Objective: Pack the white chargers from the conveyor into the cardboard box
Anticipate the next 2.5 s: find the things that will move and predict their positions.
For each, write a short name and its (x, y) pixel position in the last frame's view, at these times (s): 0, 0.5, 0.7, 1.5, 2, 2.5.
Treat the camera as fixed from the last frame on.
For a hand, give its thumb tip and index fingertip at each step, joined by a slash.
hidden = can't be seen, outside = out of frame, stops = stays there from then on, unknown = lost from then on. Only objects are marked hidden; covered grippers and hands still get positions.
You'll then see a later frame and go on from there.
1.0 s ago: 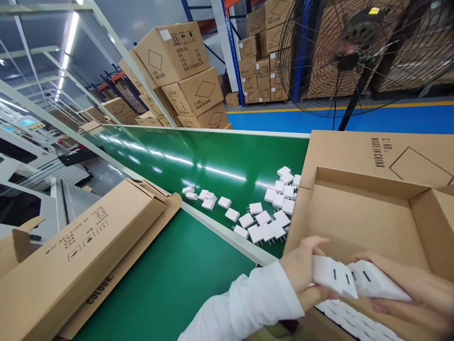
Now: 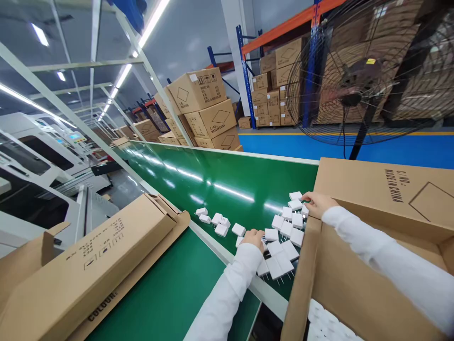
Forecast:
pair of white chargers: (297, 198) (297, 195) (297, 193) (296, 195) (328, 234) (337, 297)
pair of white chargers: hidden (274, 233) (268, 223) (274, 220) (279, 217) hidden
left hand: (259, 244)/(264, 234) (270, 239)/(271, 226) (267, 232)/(266, 219) (284, 219)/(277, 211) (278, 206)/(278, 205) unknown
right hand: (303, 201)/(303, 201) (293, 194)/(293, 193) (296, 195)/(296, 192) (295, 203)/(290, 195) (327, 248)/(320, 229) (327, 317)/(320, 278)

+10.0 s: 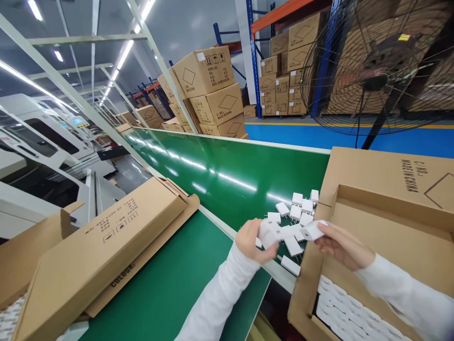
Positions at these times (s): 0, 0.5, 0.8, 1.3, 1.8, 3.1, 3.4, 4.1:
pair of white chargers: (269, 234) (297, 301) (300, 288) (306, 266) (364, 306) hidden (335, 278) hidden
white charger: (313, 268) (334, 299) (340, 312) (368, 294) (434, 328) (377, 291) (356, 286) hidden
left hand: (273, 239)/(267, 221) (298, 302)/(283, 274) unknown

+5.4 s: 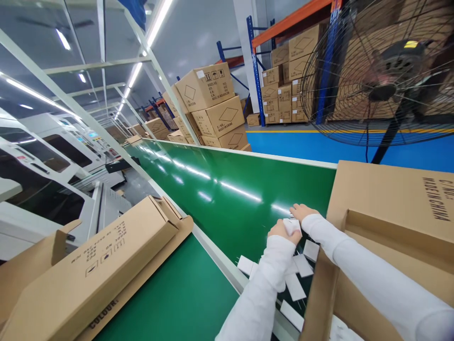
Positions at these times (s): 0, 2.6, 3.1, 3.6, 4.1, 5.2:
pair of white chargers: (291, 226) outside outside outside hidden hidden
white charger: hidden hidden (270, 291) (273, 272) (276, 257) (244, 260)
left hand: (298, 232)/(290, 226) outside outside (267, 262)/(271, 251) (275, 264)/(277, 249) (253, 265)/(250, 243)
right hand: (292, 219)/(292, 214) outside outside (414, 329)/outside (293, 249)/(295, 243) unknown

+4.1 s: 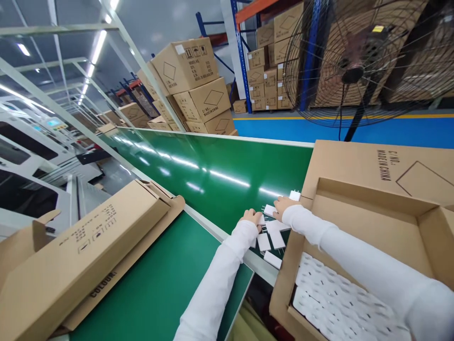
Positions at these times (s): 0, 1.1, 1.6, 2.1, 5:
white charger: (260, 220) (232, 218) (228, 223) (246, 244) hidden
pair of white chargers: (271, 210) hidden hidden (284, 227) hidden
pair of white chargers: hidden (279, 206) (279, 206) hidden (290, 202)
left hand: (260, 227)/(262, 216) (240, 223)/(238, 208) (231, 210)/(235, 211) (245, 223)/(260, 236) (263, 240)/(254, 223)

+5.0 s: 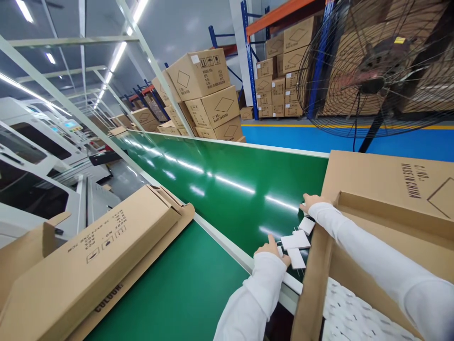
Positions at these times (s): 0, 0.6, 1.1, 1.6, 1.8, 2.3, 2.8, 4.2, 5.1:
pair of white chargers: (285, 254) hidden hidden (312, 277) (318, 288) (325, 290) (380, 268) hidden hidden
pair of white chargers: (306, 216) (296, 217) (303, 214) (352, 281) (360, 290) (360, 288) (399, 281) hidden hidden
white charger: hidden hidden hidden hidden hidden hidden hidden (293, 277) (274, 253)
left hand: (281, 258)/(269, 237) (304, 260)/(303, 264) (304, 261)/(306, 264) (299, 250)/(309, 255) (302, 259)/(319, 267) (304, 259)/(322, 268) (378, 286)/(369, 259) (288, 284)/(287, 274) (277, 263)/(274, 243)
right hand: (302, 204)/(307, 201) (294, 218)/(297, 213) (295, 204)/(296, 197) (343, 256)/(330, 257) (348, 262)/(339, 264) (353, 261)/(340, 258) (388, 274)/(377, 245) (308, 235)/(299, 231) (298, 231)/(295, 236)

